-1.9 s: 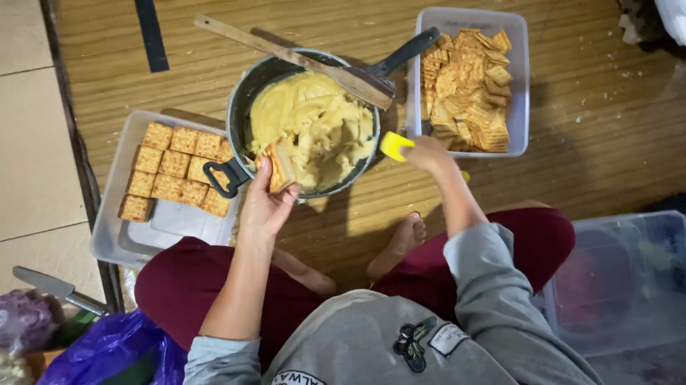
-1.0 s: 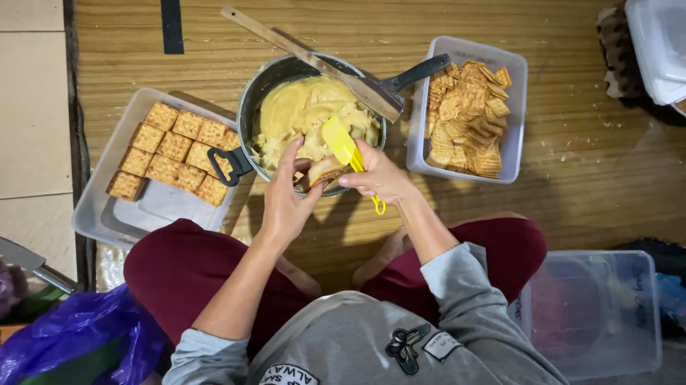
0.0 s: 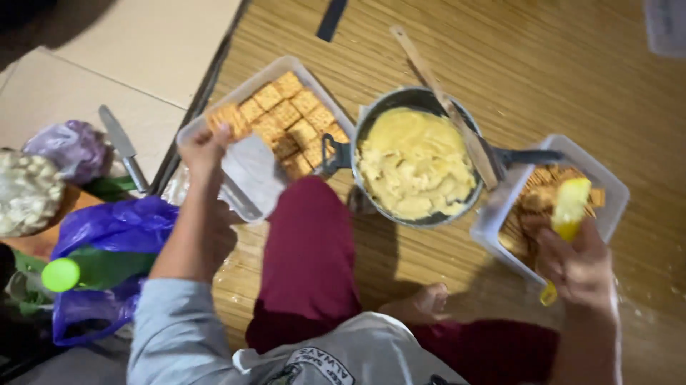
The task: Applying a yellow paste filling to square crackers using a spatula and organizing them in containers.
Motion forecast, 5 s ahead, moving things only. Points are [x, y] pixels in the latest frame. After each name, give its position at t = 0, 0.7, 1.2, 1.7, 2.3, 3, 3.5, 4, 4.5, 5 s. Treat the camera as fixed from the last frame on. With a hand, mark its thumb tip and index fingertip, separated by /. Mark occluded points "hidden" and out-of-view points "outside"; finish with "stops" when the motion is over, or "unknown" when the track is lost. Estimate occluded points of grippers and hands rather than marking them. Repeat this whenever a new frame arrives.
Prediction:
yellow spatula: [566, 227] [541, 228] outside outside outside [444, 190] [389, 186] [374, 178] [434, 182] [468, 211]
filled cracker sandwich: [226, 121] [252, 138] [248, 137] stops
square cracker: hidden hidden hidden hidden [557, 242] [336, 166] [327, 159] [322, 157] [408, 182] [413, 186]
left hand: [225, 125]/[224, 129] [246, 144]/[241, 148] [382, 86]/[382, 56] [512, 240]/[507, 241] [549, 244]/[542, 235] [328, 169]/[324, 162] [319, 162]/[316, 157] [317, 157]/[313, 149] [393, 167]/[403, 166] [400, 168]/[411, 169]
right hand: [542, 231]/[558, 228] [517, 230]/[511, 226] outside outside outside [446, 190]/[448, 186] [383, 183]/[385, 185] [375, 169]/[372, 173] [438, 189]/[433, 181] [471, 222]/[469, 211]

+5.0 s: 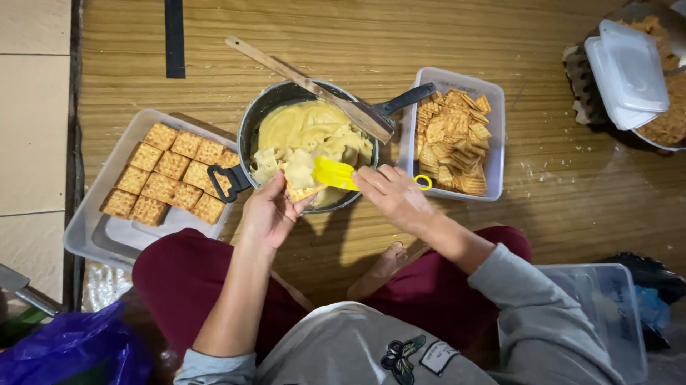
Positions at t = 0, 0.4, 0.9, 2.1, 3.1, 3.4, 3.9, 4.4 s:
yellow spatula: [359, 179] [340, 191] [303, 192] [329, 169] [345, 186] stops
square cracker: [302, 182] [218, 154] [199, 163] [268, 179] [280, 152] [287, 156] [291, 159] [295, 155]
left hand: [281, 172]/[293, 168] [188, 160]/[203, 148] [170, 170]/[185, 158] [240, 165]/[264, 159] [243, 138]/[272, 136] [250, 141]/[276, 139] [250, 145]/[278, 144] [258, 138]/[285, 140]
right hand: [362, 188]/[356, 180] [334, 196]/[341, 192] [297, 193]/[305, 200] [329, 182]/[325, 169] [421, 154]/[429, 148] [436, 153]/[432, 153] [425, 156]/[425, 159] [454, 137]/[452, 138]

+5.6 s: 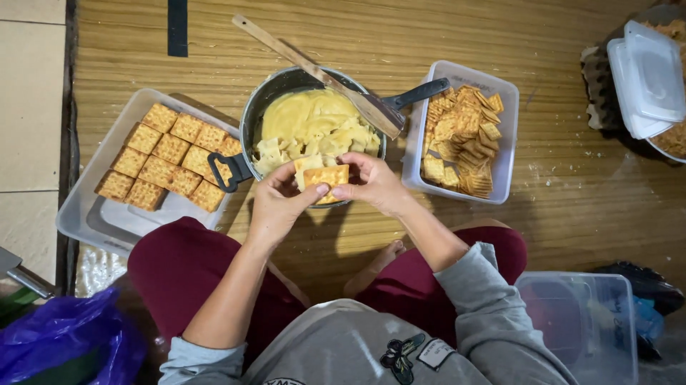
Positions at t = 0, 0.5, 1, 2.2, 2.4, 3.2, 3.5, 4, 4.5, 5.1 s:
yellow spatula: [349, 180] [349, 180] [349, 180] [346, 177] [371, 151] [345, 182] [355, 176] [367, 163] [360, 168] [359, 173]
square cracker: [315, 176] [316, 183] [317, 184] [293, 176] [296, 174] [302, 181] [307, 179] [315, 172] [306, 176] [306, 175]
browned square cracker: [327, 182] [319, 178] [320, 179] [298, 174] [301, 171] [298, 180] [302, 177] [311, 166] [302, 173] [304, 174]
left hand: [328, 187]/[310, 160] [320, 187]/[306, 165] [323, 186]/[310, 169] [315, 178]/[295, 172] [323, 177]/[298, 166] [314, 183]/[302, 164] [319, 182]/[308, 164] [319, 173]/[304, 162] [317, 182]/[304, 167] [320, 184]/[307, 169]
right hand: [332, 198]/[336, 164] [325, 196]/[332, 171] [327, 196]/[334, 175] [357, 193]/[352, 181] [365, 167]/[366, 156] [341, 183]/[350, 184] [347, 179]/[356, 179] [358, 167]/[365, 171] [349, 175]/[359, 174] [350, 178]/[356, 177]

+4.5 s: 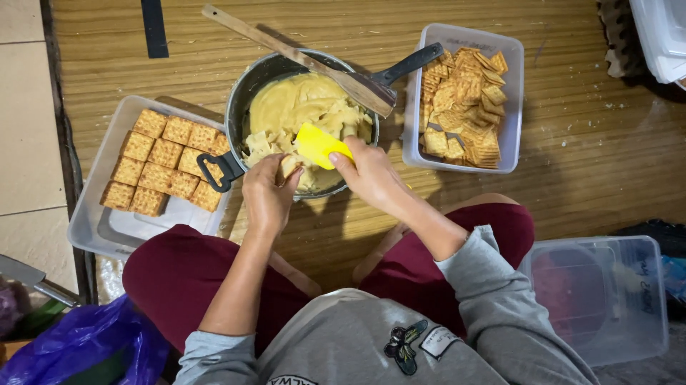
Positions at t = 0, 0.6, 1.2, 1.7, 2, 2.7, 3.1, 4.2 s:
yellow spatula: [341, 155] [340, 161] [375, 164] [367, 150] [340, 167] [379, 158] [376, 150] [384, 150]
square cracker: [292, 168] [292, 167] [286, 160] [290, 160] [286, 169] [274, 158] [291, 165] [290, 165]
left hand: [304, 173]/[289, 159] [308, 175]/[292, 161] [301, 168]/[282, 152] [304, 169]/[284, 155] [302, 173]/[289, 157] [296, 166]/[271, 152] [310, 173]/[291, 157] [310, 172]/[283, 156]
right hand: [330, 164]/[342, 161] [330, 168]/[339, 165] [372, 161]/[378, 165] [357, 158]/[364, 152] [330, 169]/[339, 173] [372, 155]/[380, 159] [365, 157]/[376, 159] [375, 145]/[387, 145]

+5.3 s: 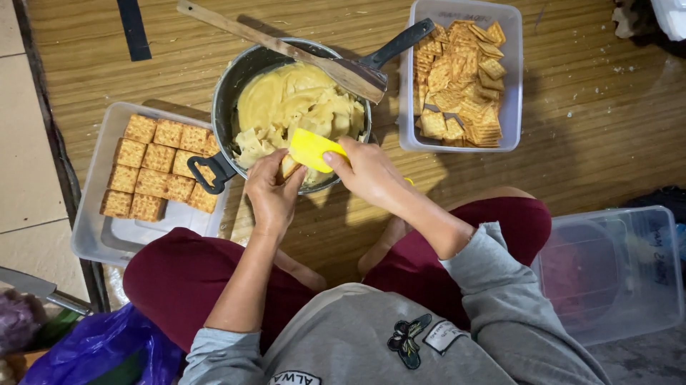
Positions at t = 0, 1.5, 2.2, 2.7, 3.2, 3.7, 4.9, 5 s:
yellow spatula: [338, 157] [331, 163] [388, 146] [342, 155] [343, 157] [383, 144] [365, 149] [374, 147]
square cracker: [289, 166] [284, 169] [267, 162] [287, 167] [287, 168] [287, 162] [293, 163] [279, 157]
browned square cracker: [290, 169] [285, 172] [266, 165] [290, 171] [288, 170] [282, 161] [294, 166] [280, 161]
left hand: [308, 168]/[289, 153] [303, 173]/[288, 157] [283, 164]/[255, 159] [307, 168]/[291, 157] [309, 167]/[291, 156] [299, 164]/[278, 150] [307, 161]/[285, 151] [294, 159]/[267, 147]
right hand: [326, 162]/[337, 164] [319, 167]/[333, 164] [385, 143]/[394, 146] [324, 162]/[339, 156] [326, 163]/[338, 157] [376, 141]/[386, 143] [351, 152]/[361, 154] [364, 150]/[374, 153]

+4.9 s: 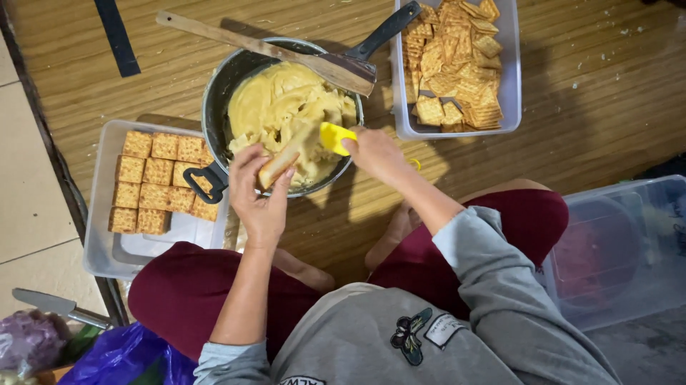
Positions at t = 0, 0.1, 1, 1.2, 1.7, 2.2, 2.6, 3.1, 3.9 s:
yellow spatula: [356, 144] [367, 140] [327, 166] [342, 148] [394, 143] [323, 167] [354, 142] [394, 141] [337, 159]
square cracker: [279, 168] [266, 163] [281, 174] [287, 169] [269, 167] [277, 174] [286, 169] [273, 173] [284, 173]
browned square cracker: [281, 171] [267, 166] [282, 177] [289, 171] [273, 171] [279, 177] [288, 172] [277, 173] [287, 176]
left hand: [294, 164]/[269, 157] [281, 163]/[252, 154] [296, 176]/[280, 159] [295, 175]/[280, 160] [287, 169]/[260, 158] [295, 180]/[281, 165] [301, 172]/[284, 163] [294, 173]/[256, 155] [302, 174]/[285, 159]
right hand: [341, 149]/[353, 149] [356, 145]/[367, 146] [311, 171]/[323, 163] [326, 156]/[339, 151] [383, 140]/[397, 145] [308, 172]/[321, 164] [339, 147]/[352, 146] [381, 136]/[398, 140] [322, 156]/[333, 161]

